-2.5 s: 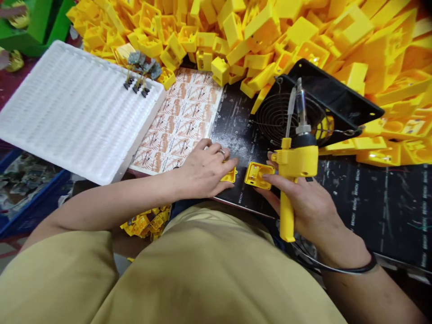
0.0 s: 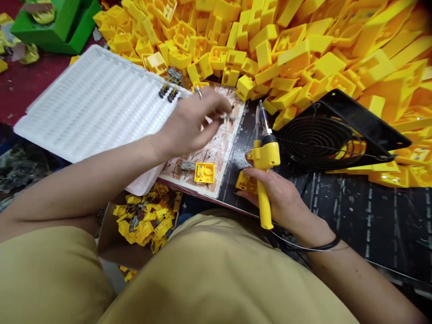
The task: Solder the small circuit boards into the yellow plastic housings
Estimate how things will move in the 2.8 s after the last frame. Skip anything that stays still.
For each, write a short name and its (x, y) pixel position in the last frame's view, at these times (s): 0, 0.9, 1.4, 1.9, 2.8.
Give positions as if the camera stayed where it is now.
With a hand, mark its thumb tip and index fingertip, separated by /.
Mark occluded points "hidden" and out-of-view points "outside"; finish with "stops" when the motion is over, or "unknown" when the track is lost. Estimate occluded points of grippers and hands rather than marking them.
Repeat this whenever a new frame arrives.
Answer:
yellow soldering gun: (265, 157) (284, 162) (350, 188) (333, 198) (305, 212)
yellow plastic housing: (244, 182) (250, 182) (254, 176) stops
yellow plastic housing: (255, 186) (269, 189) (282, 187) stops
small green circuit board: (226, 117) (232, 168) (228, 181) (228, 184) (227, 185)
left hand: (217, 127)/(226, 123) (236, 155)/(240, 157) (238, 168)/(240, 170) (236, 173)/(238, 174) (238, 172)/(237, 174)
right hand: (241, 191)/(243, 174) (255, 195)/(261, 176) (301, 220)/(308, 200) unknown

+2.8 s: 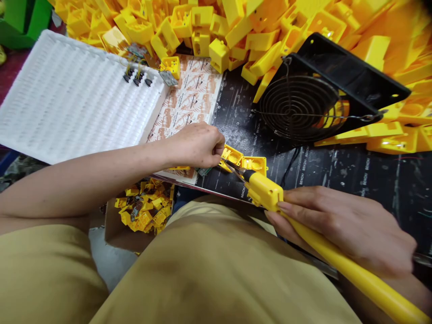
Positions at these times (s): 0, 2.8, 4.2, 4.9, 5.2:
yellow soldering gun: (267, 193) hidden (311, 177) (281, 153) (285, 154)
yellow plastic housing: (179, 168) (179, 168) (179, 168) (194, 176) (201, 179)
yellow plastic housing: (231, 158) (231, 158) (231, 158) (226, 158) (213, 175)
left hand: (214, 156)/(214, 158) (218, 150)/(217, 152) (216, 143)/(214, 148) (219, 174)/(240, 135) (205, 185)/(225, 161)

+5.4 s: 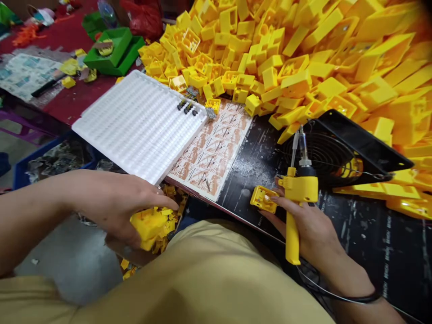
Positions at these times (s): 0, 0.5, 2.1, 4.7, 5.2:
yellow soldering gun: (298, 190) (289, 184) (292, 175) (306, 211) (303, 210)
yellow plastic housing: (264, 199) (258, 192) (258, 192) (265, 194) (265, 194)
small green circuit board: (211, 113) hidden (205, 118) (219, 183) (223, 184)
left hand: (152, 230)/(180, 210) (223, 110)/(217, 98) (213, 98)/(212, 105) (227, 178)/(221, 172) (230, 173)/(230, 174)
right hand: (267, 212)/(269, 199) (262, 202)/(262, 190) (255, 201)/(264, 183) (309, 227)/(325, 202) (307, 225)/(313, 204)

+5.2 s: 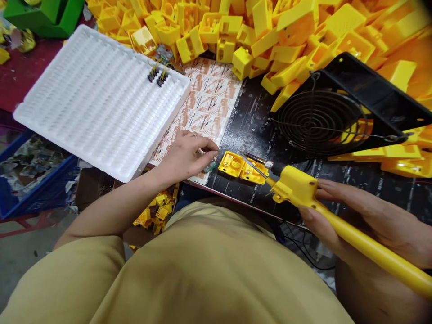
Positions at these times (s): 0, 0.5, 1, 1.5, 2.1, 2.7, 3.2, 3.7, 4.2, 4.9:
yellow soldering gun: (297, 187) (298, 188) (278, 190) (300, 192) (320, 167) (264, 155) (264, 152) (293, 137) (295, 135) (334, 153)
yellow plastic housing: (254, 171) (254, 171) (254, 171) (254, 171) (254, 171) (242, 173) (240, 170) stops
small green circuit board: (210, 167) hidden hidden hidden (213, 166) (184, 160) (184, 160) hidden hidden hidden
small green circuit board: hidden hidden hidden hidden hidden hidden hidden (226, 138) (238, 162) (225, 172)
left hand: (216, 154)/(217, 154) (223, 155)/(221, 156) (225, 154)/(219, 157) (224, 155)/(220, 157) (219, 148)/(223, 137) (196, 122)/(195, 108) (176, 47)/(161, 42) (218, 141)/(238, 129) (234, 169)/(250, 128) (268, 150)/(267, 150)
right hand: (301, 203)/(309, 180) (302, 201)/(337, 171) (280, 206)/(295, 209) (299, 208)/(306, 210) (286, 195)/(287, 185) (246, 182)/(243, 168) (242, 179)/(242, 167) (239, 177)/(253, 160) (248, 177)/(268, 162) (261, 185)/(285, 177)

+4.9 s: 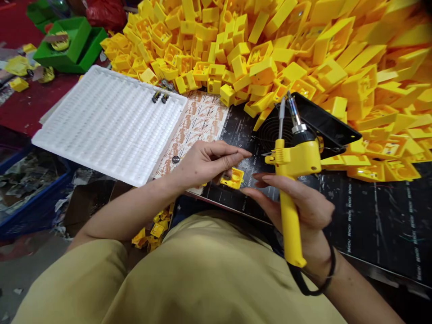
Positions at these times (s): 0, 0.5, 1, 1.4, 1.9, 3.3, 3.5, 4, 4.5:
yellow soldering gun: (296, 160) (290, 185) (285, 209) (274, 207) (279, 198) (282, 205) (278, 207) (275, 207) (271, 208)
left hand: (248, 159)/(250, 160) (221, 173)/(220, 175) (222, 177)/(218, 179) (223, 176)/(219, 178) (224, 168)/(220, 169) (224, 173)/(220, 178) stops

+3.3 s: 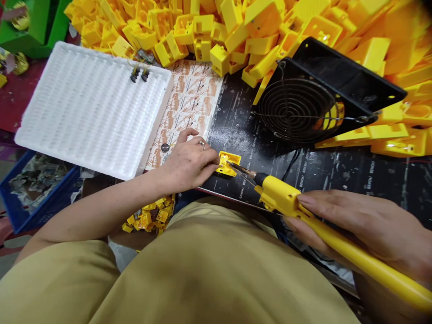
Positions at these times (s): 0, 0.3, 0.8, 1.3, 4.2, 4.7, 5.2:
yellow soldering gun: (280, 196) (275, 199) (271, 200) (266, 201) hidden (278, 128) (262, 123)
white ridged plastic tray: (95, 108) (95, 108) (95, 108) (95, 108) (95, 108) (44, 114) (53, 115)
left hand: (216, 161)/(213, 166) (218, 162)/(213, 165) (219, 161)/(210, 164) (219, 163)/(212, 165) (194, 118)/(208, 101) (110, 125)/(116, 116) (169, 95)/(175, 80)
right hand: (293, 208)/(290, 202) (286, 214)/(289, 217) unknown

